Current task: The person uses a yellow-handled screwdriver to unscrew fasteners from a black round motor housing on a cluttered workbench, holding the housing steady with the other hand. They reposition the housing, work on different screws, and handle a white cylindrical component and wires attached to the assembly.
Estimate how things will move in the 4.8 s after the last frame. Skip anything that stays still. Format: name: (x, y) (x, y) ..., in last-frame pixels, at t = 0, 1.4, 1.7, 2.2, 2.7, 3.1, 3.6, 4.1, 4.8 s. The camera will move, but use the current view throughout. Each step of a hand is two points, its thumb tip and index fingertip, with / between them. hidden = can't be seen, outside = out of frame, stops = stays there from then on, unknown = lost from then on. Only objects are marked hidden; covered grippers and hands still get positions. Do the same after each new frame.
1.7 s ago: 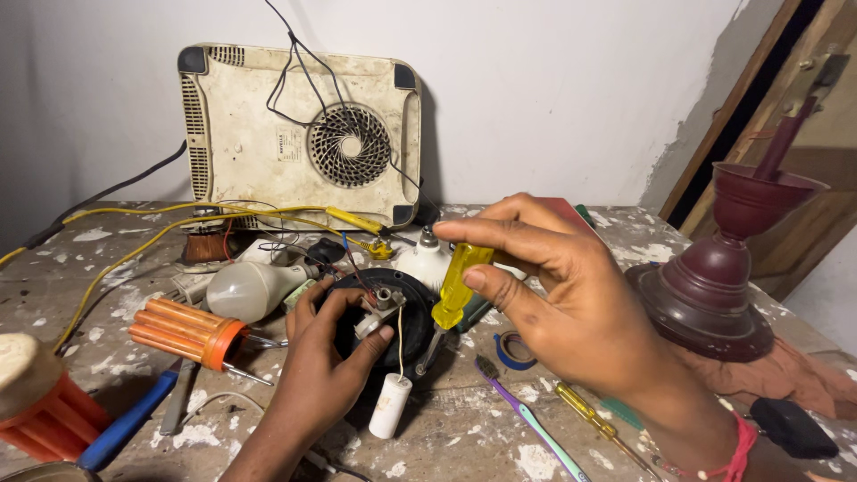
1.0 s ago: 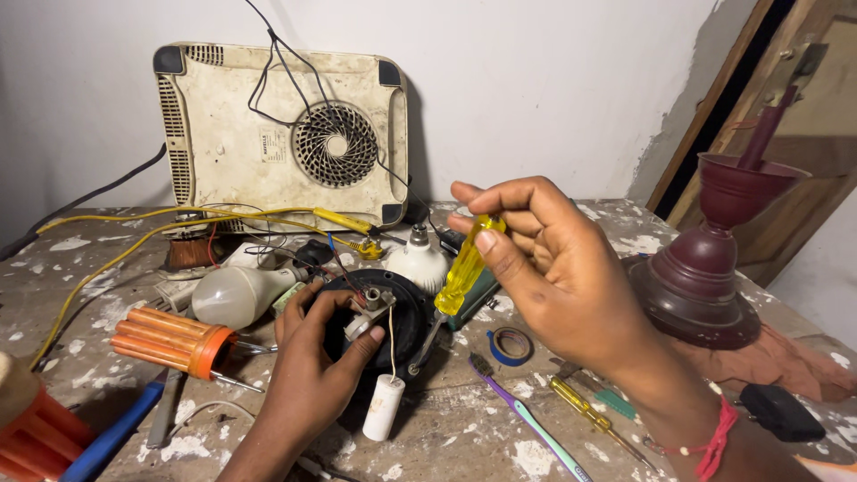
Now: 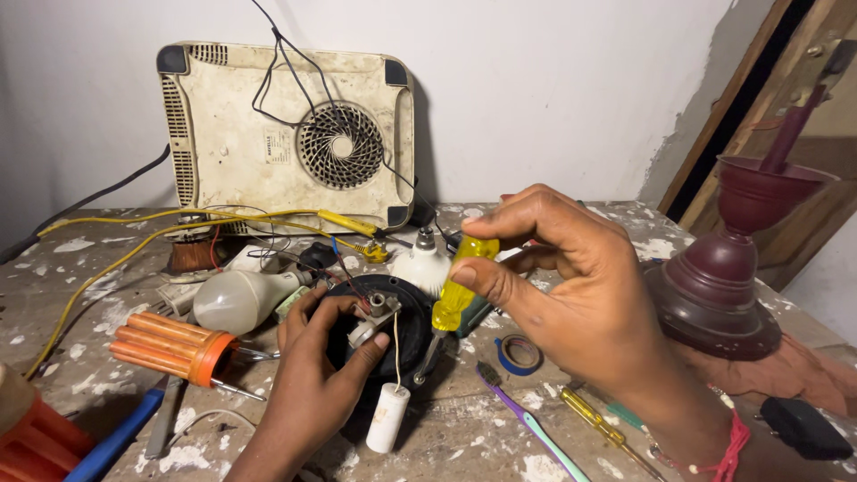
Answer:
yellow-handled screwdriver: (451, 305) (470, 330) (469, 329) (470, 331) (477, 344) (477, 341) (479, 333) (478, 342) (480, 328)
right hand: (462, 274)/(470, 238) (475, 318)/(476, 286) (452, 309)/(475, 275) (458, 326)/(469, 260) (501, 357)/(479, 290) (465, 320)/(482, 271) (453, 349)/(461, 279) (482, 354)/(482, 294) (471, 310)/(489, 262)

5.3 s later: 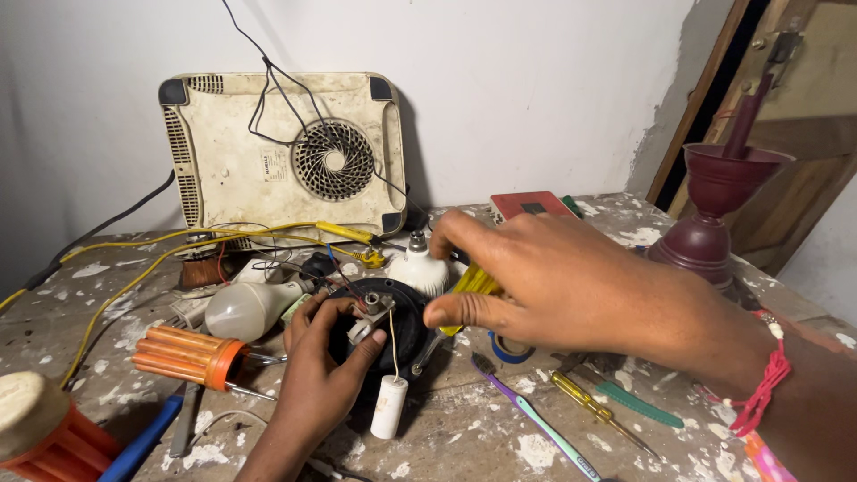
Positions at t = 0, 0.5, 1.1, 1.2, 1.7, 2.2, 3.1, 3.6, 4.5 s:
yellow-handled screwdriver: (459, 305) (455, 313) (462, 302) (471, 293) (548, 218) (495, 328) (396, 340) (399, 332) (409, 314)
black round motor housing: (379, 331) (380, 331) (382, 329) (380, 328) (399, 341) (395, 352) (372, 376) (379, 373) (393, 371)
white cylindrical capacitor: (388, 407) (388, 407) (388, 407) (388, 407) (398, 405) (396, 409) (351, 346) (346, 340) (371, 344)
left hand: (379, 340)/(355, 307) (380, 338)/(354, 308) (383, 335)/(356, 304) (383, 334)/(356, 303) (392, 333)/(368, 302) (389, 344)/(365, 304) (353, 352)/(353, 325) (352, 342)/(351, 313) (371, 344)/(371, 322)
right hand: (446, 312)/(468, 266) (454, 308)/(449, 263) (444, 275)/(449, 236) (460, 259)/(472, 235) (587, 137)/(572, 174) (462, 368)/(449, 340) (356, 373)/(378, 333) (348, 373)/(365, 294) (379, 330)/(370, 307)

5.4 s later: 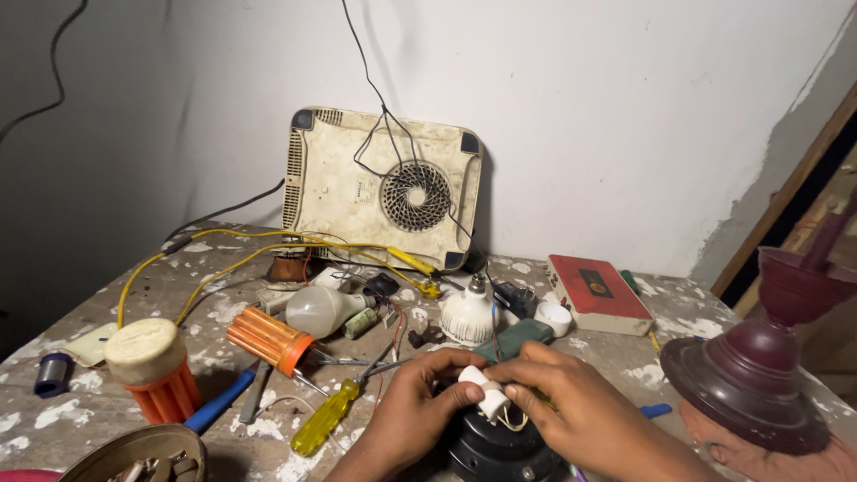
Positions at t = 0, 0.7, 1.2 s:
left hand: (479, 394)/(483, 368) (482, 452)/(455, 366) (482, 459)/(457, 368)
right hand: (507, 396)/(488, 374) (652, 362)/(661, 312) (652, 376)/(670, 333)

